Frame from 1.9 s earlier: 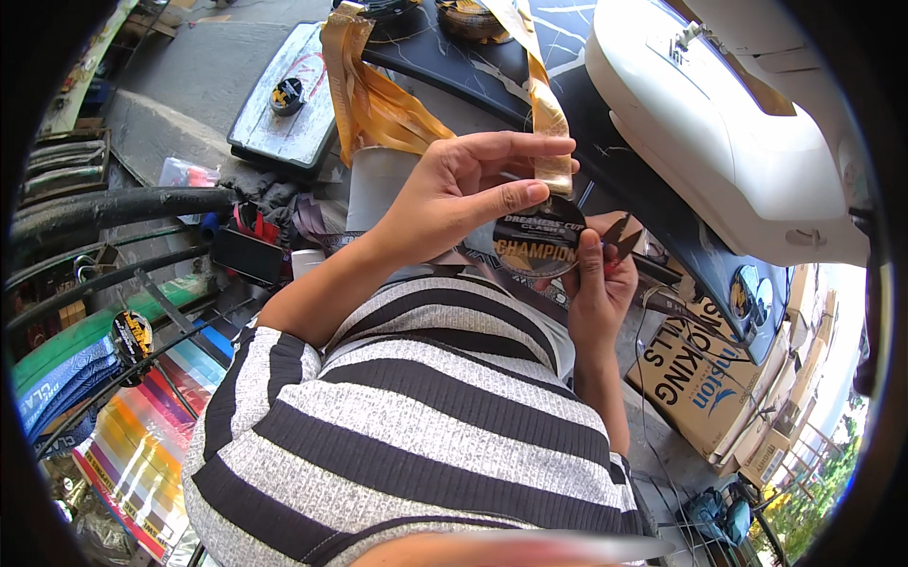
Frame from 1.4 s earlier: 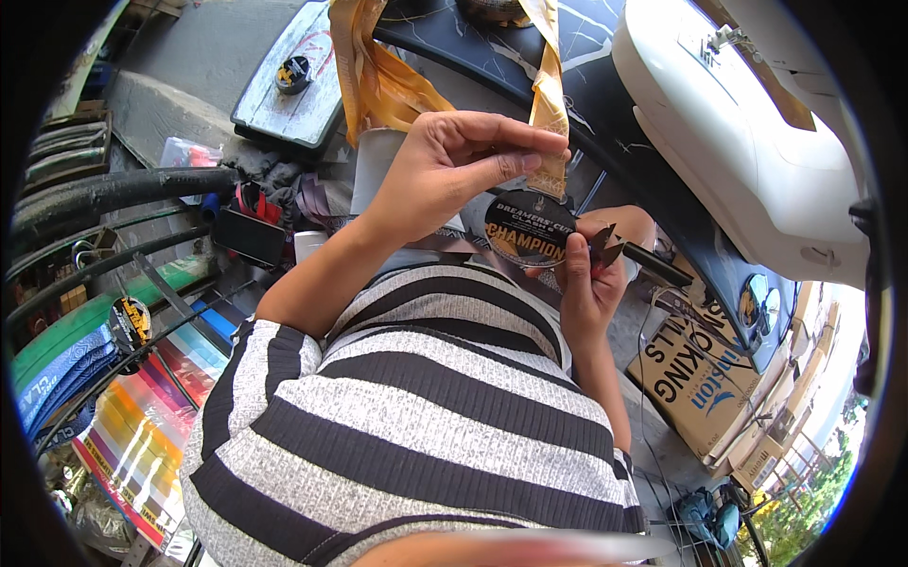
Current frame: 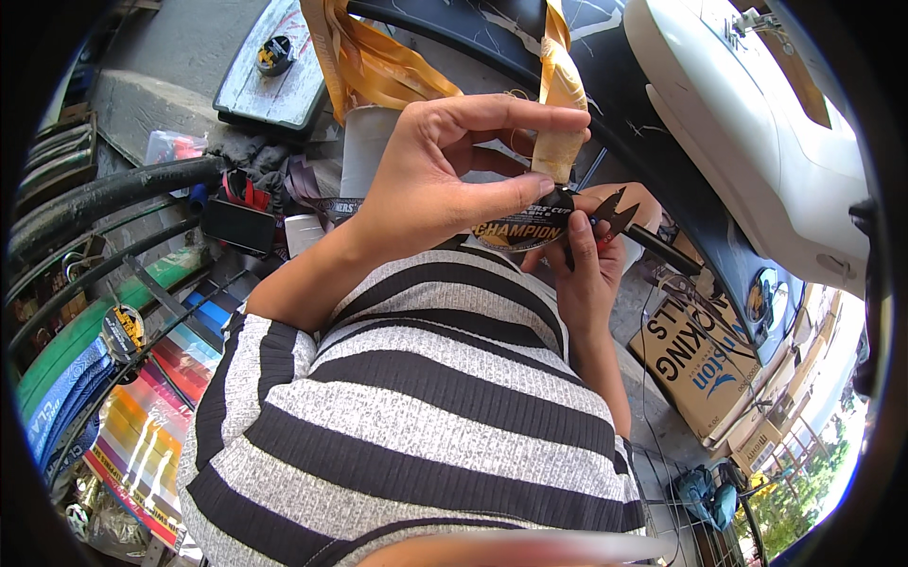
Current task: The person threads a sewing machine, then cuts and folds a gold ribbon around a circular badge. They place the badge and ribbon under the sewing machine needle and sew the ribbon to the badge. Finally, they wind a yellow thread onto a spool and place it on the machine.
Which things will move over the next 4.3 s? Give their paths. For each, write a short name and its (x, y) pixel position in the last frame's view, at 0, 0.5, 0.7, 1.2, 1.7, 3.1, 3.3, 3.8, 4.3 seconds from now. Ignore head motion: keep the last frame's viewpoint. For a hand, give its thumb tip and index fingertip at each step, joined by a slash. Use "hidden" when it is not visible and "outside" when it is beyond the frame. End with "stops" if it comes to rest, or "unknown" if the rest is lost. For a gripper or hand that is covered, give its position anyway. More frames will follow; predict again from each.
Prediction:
round champion badge: (522, 221) (547, 183) (567, 171) (570, 174) (569, 170) (566, 190) (554, 190) (539, 182) (523, 173)
gold ribbon: (560, 88) (563, 85) (562, 81) (563, 83) (562, 84) (537, 102) (529, 96) (524, 89) (533, 73)
red and blue thread snips: (607, 220) (611, 215) (629, 224) (548, 219) (538, 194) (556, 259) (524, 259) (610, 198) (613, 197)
left hand: (547, 188)/(576, 122) (529, 155)/(575, 128) (525, 154)/(574, 123) (521, 168)/(571, 123) (514, 173)/(570, 127) (498, 171)/(483, 157) (524, 169)/(498, 144) (520, 144)/(507, 130) (516, 145)/(552, 135)
right hand: (582, 218)/(558, 201) (583, 206)/(571, 182) (606, 210)/(586, 176) (571, 209)/(506, 220) (559, 181)/(506, 204) (542, 223)/(552, 173) (522, 227)/(533, 168) (545, 187)/(573, 143) (544, 188)/(553, 163)

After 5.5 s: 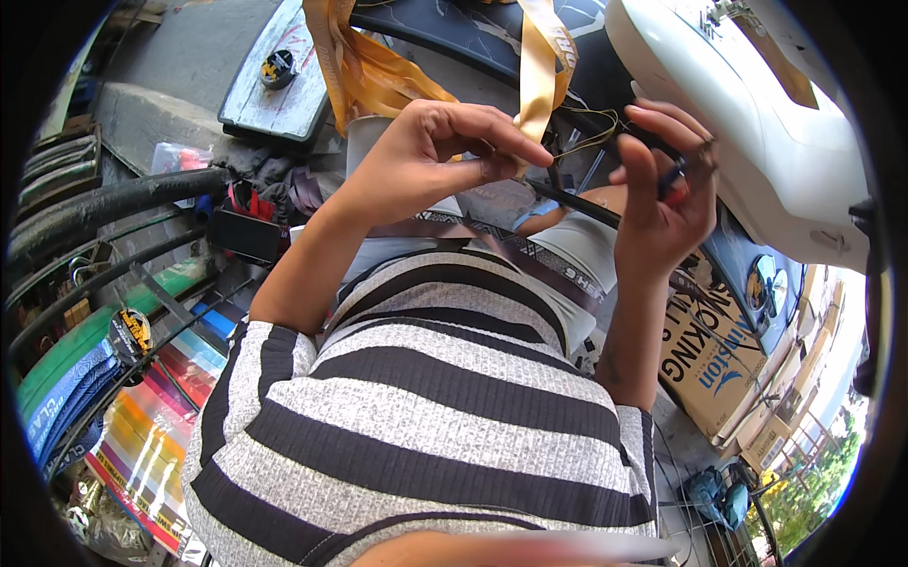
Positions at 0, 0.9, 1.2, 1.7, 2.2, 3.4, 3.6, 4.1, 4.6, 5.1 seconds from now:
round champion badge: hidden (473, 199) (477, 197) (474, 196) (483, 202) hidden hidden outside outside outside
gold ribbon: (539, 78) (528, 74) (529, 72) (527, 68) (537, 57) outside outside (374, 90) (330, 65) (285, 77)
red and blue thread snips: (672, 174) (564, 187) (562, 198) (559, 218) (555, 238) hidden hidden hidden outside outside
left hand: (513, 172)/(544, 159) (491, 160)/(537, 140) (484, 155)/(540, 144) (481, 154)/(536, 142) (490, 143)/(548, 112) (371, 182)/outside unknown
right hand: (630, 148)/(639, 125) (528, 190)/(540, 154) (518, 194)/(532, 155) (519, 189)/(534, 154) (497, 237)/(548, 175) unknown

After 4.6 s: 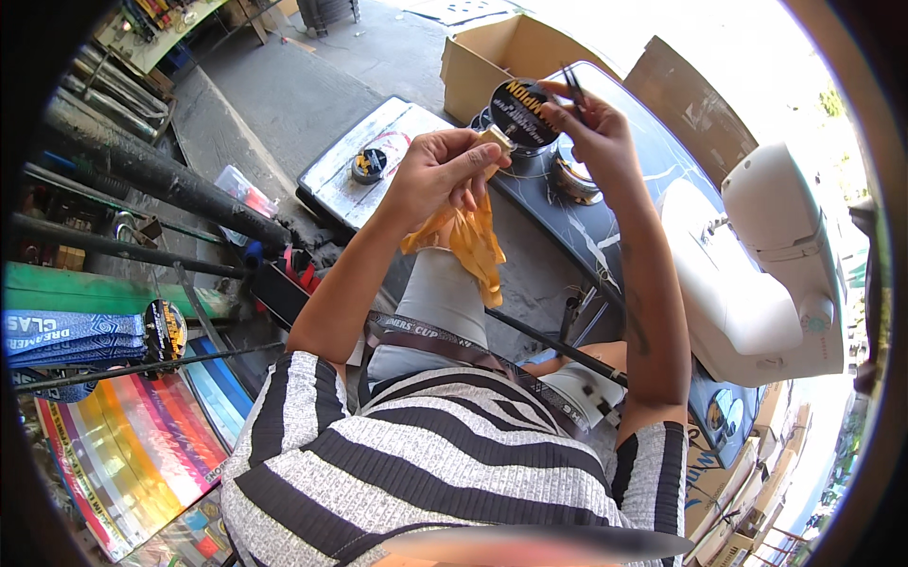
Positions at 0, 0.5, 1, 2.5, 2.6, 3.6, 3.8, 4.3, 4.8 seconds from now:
round champion badge: (526, 113) (552, 148) (631, 273) (636, 291) (637, 289) (621, 306) (606, 301) (531, 284) (615, 354)
gold ribbon: (480, 213) (481, 220) (559, 231) (607, 282) (606, 282) (594, 271) (575, 259) (462, 232) (569, 283)
red and blue thread snips: (576, 96) (618, 137) (693, 364) (651, 313) (653, 312) (665, 330) (648, 313) (570, 225) (628, 252)
left hand: (491, 146)/(503, 161) (488, 185)/(503, 194) (545, 231)/(537, 264) (604, 277)/(632, 263) (599, 274)/(628, 263) (583, 245)/(623, 253) (559, 230)/(604, 242) (464, 216)/(512, 235) (572, 271)/(600, 288)
right hand: (545, 108)/(544, 86) (586, 144)/(577, 123) (648, 307)/(660, 313) (614, 307)/(610, 294) (615, 307)/(609, 297) (624, 311)/(647, 291) (615, 299)/(625, 278) (578, 238)/(577, 216) (598, 364)/(622, 309)

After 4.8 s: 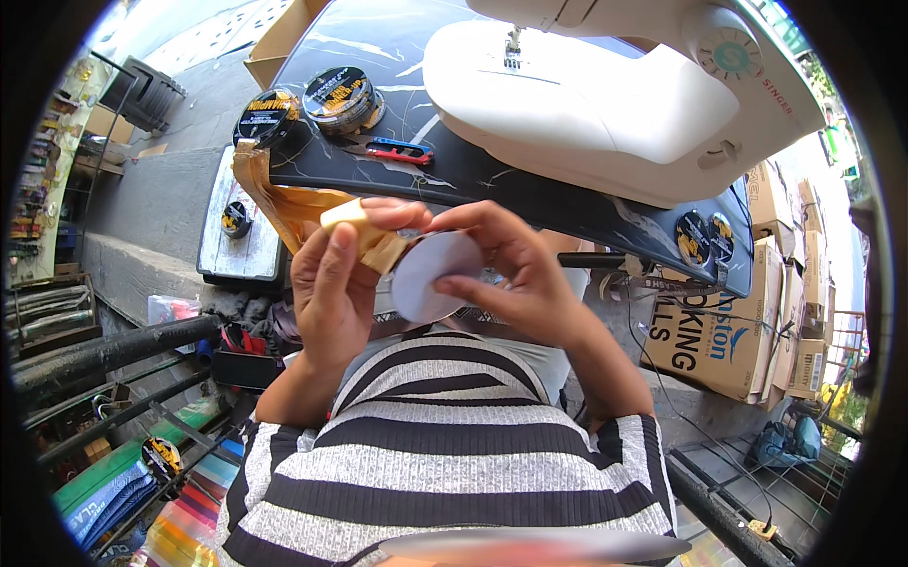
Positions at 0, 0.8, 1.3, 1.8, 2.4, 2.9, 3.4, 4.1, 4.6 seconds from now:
round champion badge: (437, 276) (577, 100) (568, 86) stops
gold ribbon: (357, 230) (476, 86) (463, 67) (456, 62) (410, 78) stops
left hand: (321, 229)/(382, 214) (497, 87)/(482, 79) (488, 66)/(474, 48) (486, 57)/(484, 31) (530, 145)/(525, 82) (533, 147)/(528, 82) (535, 143)/(531, 85) stops
right hand: (439, 293)/(430, 215) (540, 129)/(567, 61) (544, 123)/(546, 80) (545, 118)/(548, 76) (545, 115)/(547, 72) (591, 61)/(593, 44) outside outside (580, 65)/(580, 59)

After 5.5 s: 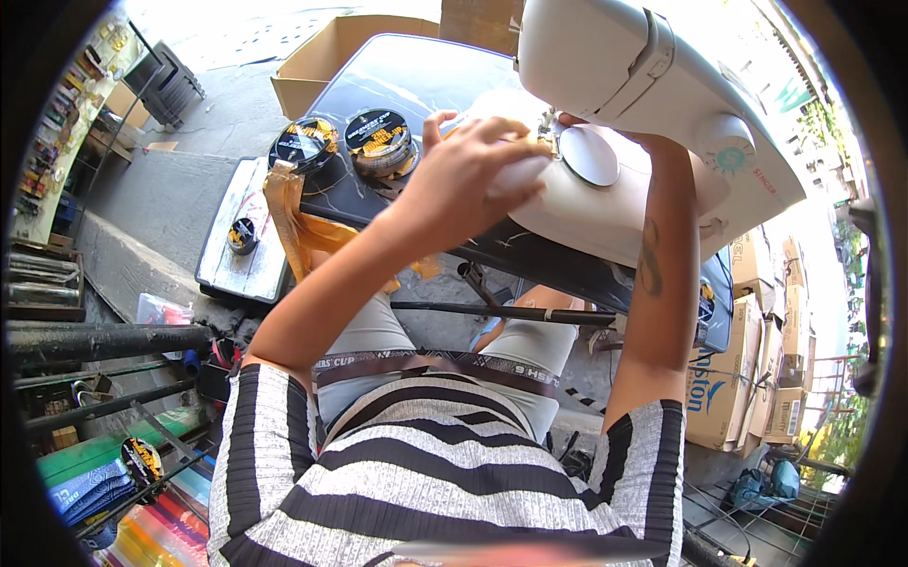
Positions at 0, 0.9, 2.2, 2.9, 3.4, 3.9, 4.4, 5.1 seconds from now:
left hand: (533, 180)/(542, 153) (540, 108)/(526, 88) (522, 99)/(512, 89) (553, 207)/(556, 153) (556, 207)/(570, 157) stops
right hand: (567, 103)/(565, 91) (561, 97)/(556, 86) (554, 109)/(553, 103) (542, 106)/(540, 98) (558, 107)/(550, 99) (561, 104)/(551, 95) (563, 100)/(553, 91) (566, 96)/(555, 85)

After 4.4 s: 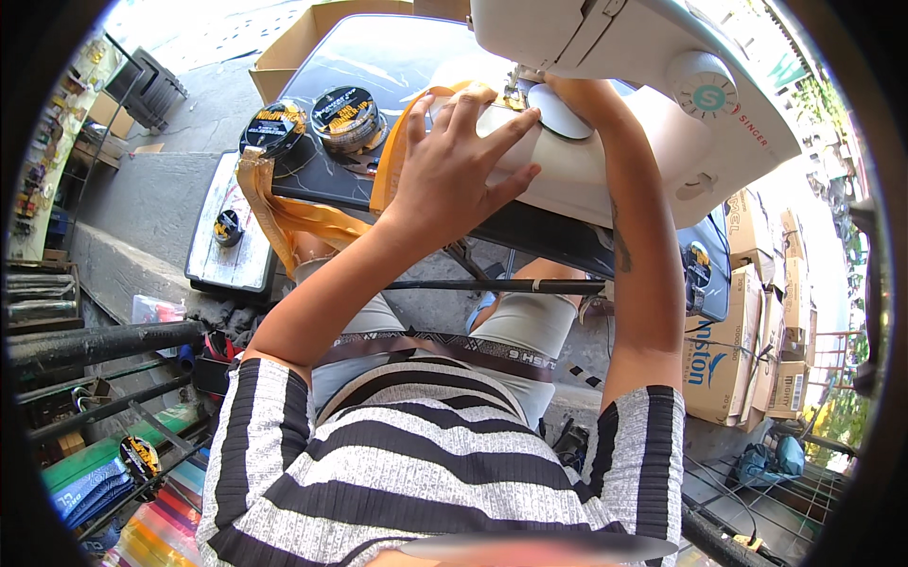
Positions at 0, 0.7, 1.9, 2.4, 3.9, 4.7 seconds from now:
left hand: (531, 167)/(541, 115) (535, 169)/(536, 117) (539, 217)/(536, 202) (626, 309)/(674, 285) (610, 251)/(666, 228) (638, 314)/(675, 280)
right hand: (536, 64)/(526, 56) (540, 60)/(528, 50) (719, 309)/(703, 304) (578, 309)/(568, 301) (480, 213)/(482, 208) (598, 179)/(602, 172)

